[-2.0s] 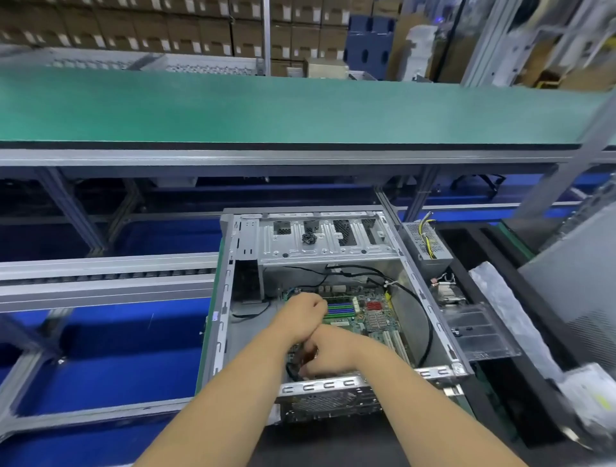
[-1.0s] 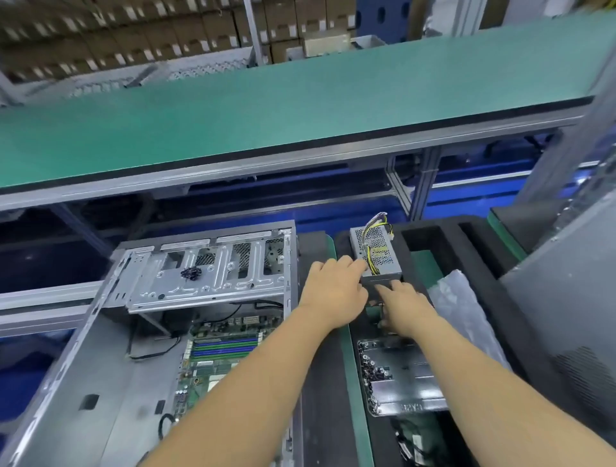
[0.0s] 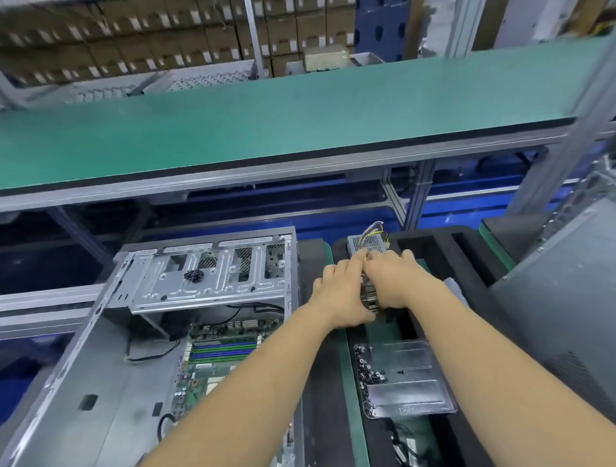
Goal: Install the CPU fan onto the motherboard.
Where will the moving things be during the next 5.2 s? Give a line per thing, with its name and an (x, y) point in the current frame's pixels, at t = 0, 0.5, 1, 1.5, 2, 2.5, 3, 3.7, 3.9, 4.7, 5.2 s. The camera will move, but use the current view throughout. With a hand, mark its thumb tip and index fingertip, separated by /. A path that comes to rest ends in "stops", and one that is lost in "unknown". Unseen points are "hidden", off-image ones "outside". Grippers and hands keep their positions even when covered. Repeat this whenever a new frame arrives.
black CPU fan with heatsink: (372, 292) (258, 305) (160, 319) (148, 349) (162, 368) (175, 368) (204, 357) (215, 380) (215, 383) stops
left hand: (373, 316)/(365, 251) (270, 314)/(268, 242) (183, 335)/(182, 263) (164, 353)/(164, 308) (177, 375)/(188, 318) (172, 365)/(172, 308) (180, 382)/(188, 322) (188, 391)/(176, 377) (181, 407)/(172, 384) (172, 428)/(176, 399) (179, 410)/(178, 373)
right hand: (380, 298)/(362, 271) (279, 298)/(268, 260) (187, 325)/(173, 277) (158, 350)/(156, 311) (192, 350)/(183, 328) (170, 405)/(216, 324) (195, 399)/(230, 317) (203, 417)/(218, 340) (203, 418)/(216, 343) (195, 425)/(213, 344) (249, 334)/(239, 334)

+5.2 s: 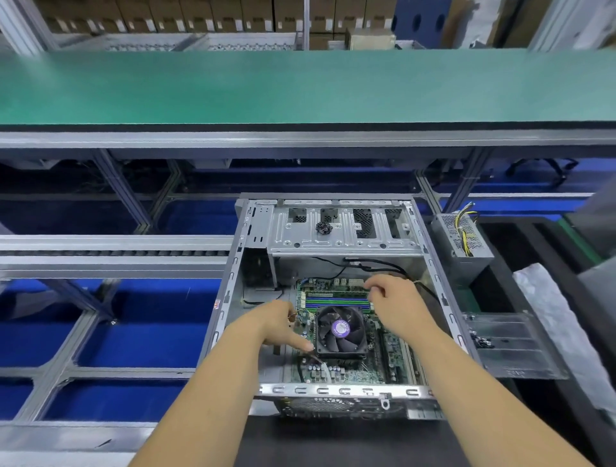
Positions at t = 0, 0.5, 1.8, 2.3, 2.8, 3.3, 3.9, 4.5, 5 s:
left hand: (313, 349)/(294, 320) (355, 359)/(350, 299) (267, 313)/(277, 309) (286, 309)/(292, 308) (275, 314)/(288, 318) (287, 313)/(290, 311) (280, 317)/(288, 316) (291, 317)/(292, 317) (290, 323)/(290, 319)
right hand: (376, 289)/(362, 289) (396, 256)/(385, 255) (307, 328)/(309, 302) (315, 313)/(318, 302) (324, 306)/(327, 311) (327, 305)/(328, 312) stops

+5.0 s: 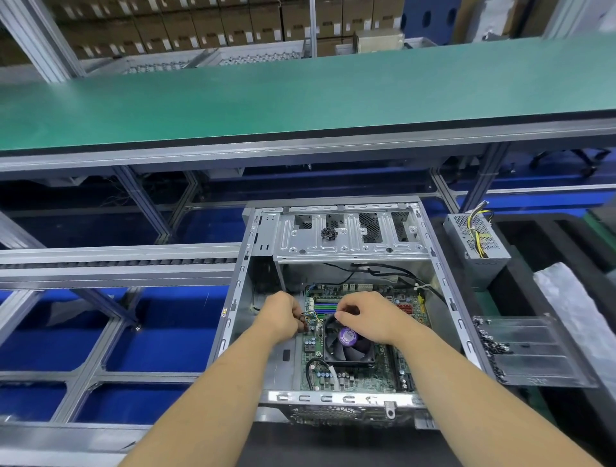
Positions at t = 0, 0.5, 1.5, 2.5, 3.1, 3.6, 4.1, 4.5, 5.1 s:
left hand: (299, 328)/(299, 325) (301, 326)/(297, 327) (302, 325)/(299, 327) (300, 324)/(298, 327) (300, 326)/(294, 329) (293, 325)/(295, 329) (294, 327)/(296, 328) (309, 301)/(319, 288) (343, 326)/(344, 312)
right hand: (336, 312)/(337, 319) (336, 313)/(336, 319) (337, 314)/(337, 320) (337, 312)/(337, 319) (336, 320)/(336, 319) (330, 336)/(333, 320) (331, 335)/(332, 322) (356, 319)/(359, 302) (355, 309)/(356, 318)

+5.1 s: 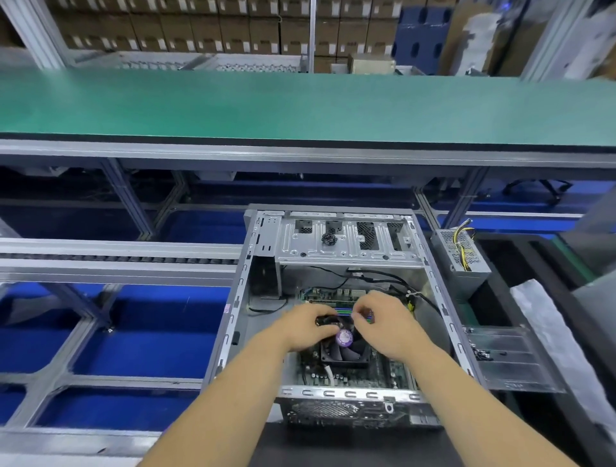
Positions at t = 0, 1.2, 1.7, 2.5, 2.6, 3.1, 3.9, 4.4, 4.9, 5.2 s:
left hand: (339, 328)/(340, 315) (343, 355)/(338, 314) (359, 353)/(345, 304) (337, 315)/(318, 328) (336, 316)/(320, 331) (367, 341)/(350, 318) (357, 310)/(349, 304) (310, 289)/(304, 309) (310, 298)/(306, 315) (324, 306)/(318, 320)
right hand: (352, 311)/(353, 320) (351, 362)/(350, 317) (347, 344)/(343, 315) (355, 315)/(373, 333) (357, 316)/(380, 326) (368, 312)/(380, 321) (349, 309)/(351, 308) (333, 338)/(343, 315) (334, 339)/(344, 327) (346, 318)/(358, 310)

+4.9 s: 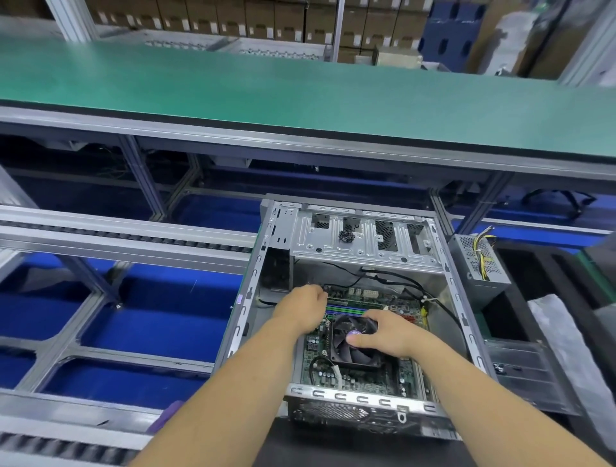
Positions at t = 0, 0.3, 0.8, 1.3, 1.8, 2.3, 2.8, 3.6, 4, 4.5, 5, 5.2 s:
left hand: (322, 293)/(317, 310) (336, 303)/(329, 316) (350, 326)/(337, 318) (353, 319)/(337, 318) (353, 334)/(341, 322) (378, 380)/(363, 326) (372, 378)/(368, 317) (335, 306)/(359, 278) (355, 302)/(371, 295) (396, 304)/(396, 285) (374, 312)/(377, 317) (373, 312)/(375, 318)
right hand: (344, 337)/(354, 325) (358, 317)/(370, 310) (349, 333)/(367, 331) (367, 313)/(379, 333) (368, 312)/(377, 329) (413, 274)/(395, 302) (400, 274)/(390, 306) (394, 287)/(385, 293) (401, 311)/(389, 287) (416, 294)/(400, 275) (392, 318)/(387, 308) (395, 323)/(388, 308)

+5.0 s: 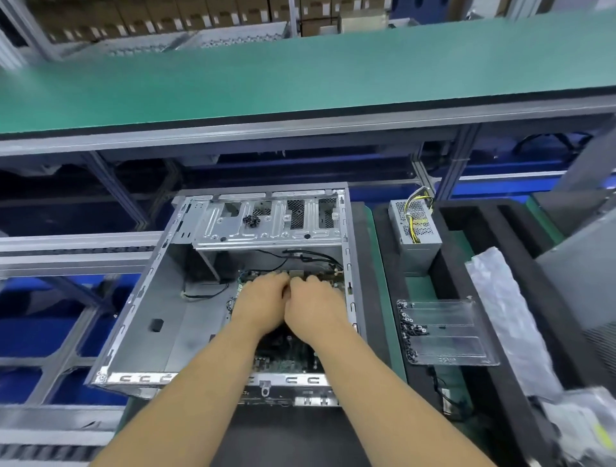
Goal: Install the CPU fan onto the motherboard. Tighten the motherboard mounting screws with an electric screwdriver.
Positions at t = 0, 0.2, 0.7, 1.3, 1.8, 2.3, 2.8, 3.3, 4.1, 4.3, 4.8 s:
black CPU fan with heatsink: (284, 334) (284, 334) (266, 324) (268, 323) (264, 324) (264, 324) hidden hidden hidden hidden hidden
left hand: (285, 291)/(289, 295) (285, 292)/(289, 296) (250, 290)/(250, 301) (264, 281)/(256, 300) (264, 277)/(257, 294) (229, 273)/(232, 272) outside outside outside outside outside
right hand: (295, 294)/(297, 286) (300, 299)/(299, 285) (253, 316)/(282, 307) (257, 316)/(281, 306) (280, 281)/(290, 296) (249, 290)/(238, 288) outside outside outside outside outside

